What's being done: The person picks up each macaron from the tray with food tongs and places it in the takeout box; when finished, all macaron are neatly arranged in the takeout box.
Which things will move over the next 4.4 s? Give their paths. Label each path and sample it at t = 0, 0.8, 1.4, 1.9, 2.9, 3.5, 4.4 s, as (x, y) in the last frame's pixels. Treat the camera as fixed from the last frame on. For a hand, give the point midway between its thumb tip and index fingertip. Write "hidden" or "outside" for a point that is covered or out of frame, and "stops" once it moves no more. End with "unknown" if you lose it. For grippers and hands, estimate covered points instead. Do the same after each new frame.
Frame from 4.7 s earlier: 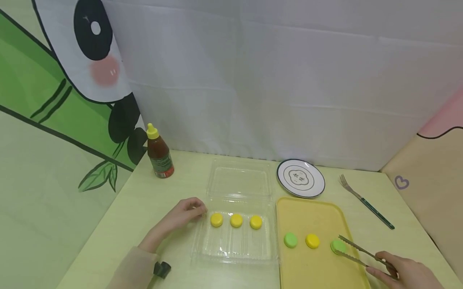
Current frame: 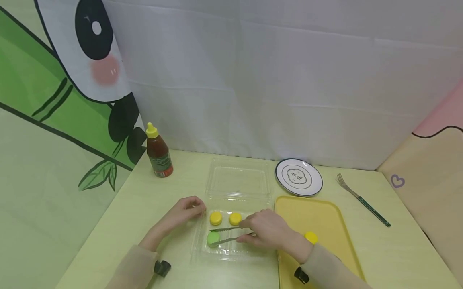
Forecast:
metal food tongs: (236, 234) (236, 234) (244, 226) (274, 216) (331, 238) (336, 246) (335, 247)
right hand: (235, 236) (232, 235) (242, 228) (273, 223) (327, 242) (330, 252) (330, 252)

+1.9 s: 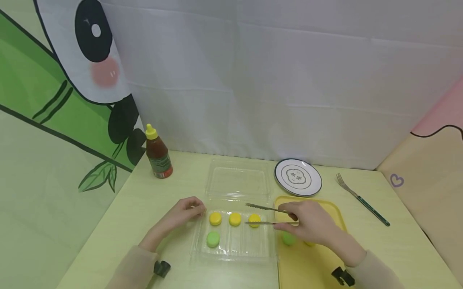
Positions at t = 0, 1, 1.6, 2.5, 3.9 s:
metal food tongs: (273, 216) (330, 237) (335, 246) (335, 247) (320, 228)
yellow macaron: (310, 238) (310, 238) (310, 238) (310, 238) (294, 220)
right hand: (272, 222) (326, 242) (330, 251) (330, 251) (316, 234)

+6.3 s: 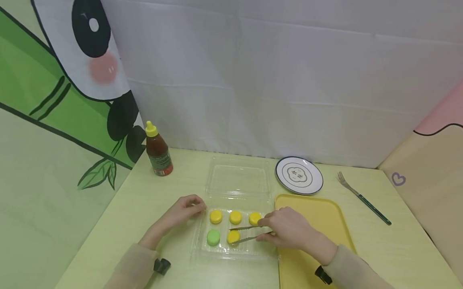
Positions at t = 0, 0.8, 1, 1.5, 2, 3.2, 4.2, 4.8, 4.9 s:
metal food tongs: (255, 232) (256, 232) (256, 232) (256, 232) (261, 227) (313, 231) (315, 242) stops
right hand: (253, 234) (253, 234) (253, 234) (252, 232) (257, 229) (307, 234) (310, 248) stops

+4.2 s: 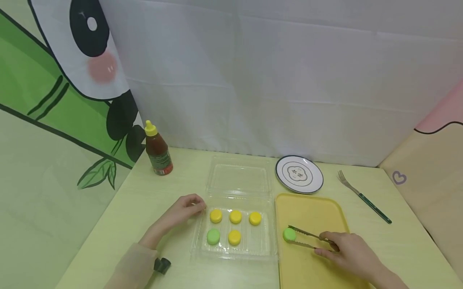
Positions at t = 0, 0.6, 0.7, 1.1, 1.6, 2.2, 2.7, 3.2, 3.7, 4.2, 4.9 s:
metal food tongs: (315, 242) (316, 242) (316, 242) (316, 242) (319, 236) (313, 226) (300, 226) (285, 229) (279, 230) (275, 233) (274, 234)
green macaron: (289, 234) (290, 235) (290, 235) (290, 235) (292, 229) (287, 220) (274, 223) (260, 229) (256, 232) (253, 237) (252, 238)
right hand: (310, 247) (310, 248) (310, 248) (311, 248) (314, 242) (312, 233) (297, 230) (284, 234) (278, 236) (277, 239) (274, 239)

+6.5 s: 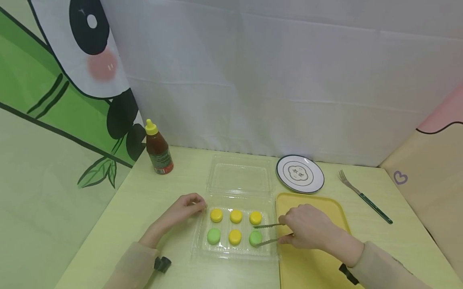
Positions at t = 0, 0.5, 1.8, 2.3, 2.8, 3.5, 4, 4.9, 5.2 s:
metal food tongs: (279, 232) (282, 229) (351, 213) (369, 231) (371, 243) (372, 249) stops
right hand: (278, 237) (279, 232) (343, 217) (357, 228) (358, 240) (358, 245) (360, 244) (320, 201) (299, 188)

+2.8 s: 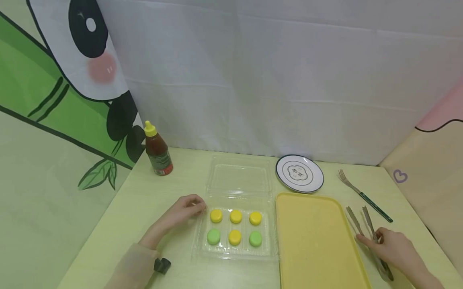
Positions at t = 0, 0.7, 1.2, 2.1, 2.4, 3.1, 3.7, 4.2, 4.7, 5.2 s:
clear plastic takeout box with hinged lid: (237, 207) (237, 207) (237, 207) (237, 207) (237, 207) (237, 207) (238, 205) (238, 200) (239, 205) (237, 217)
left hand: (199, 204) (199, 204) (199, 205) (196, 200) (195, 189) (201, 174) (202, 173) (199, 165) (195, 164) (190, 193)
right hand: (359, 239) (359, 243) (361, 242) (320, 199) (299, 187) (268, 178) (267, 174) (272, 170) (278, 174) (281, 202)

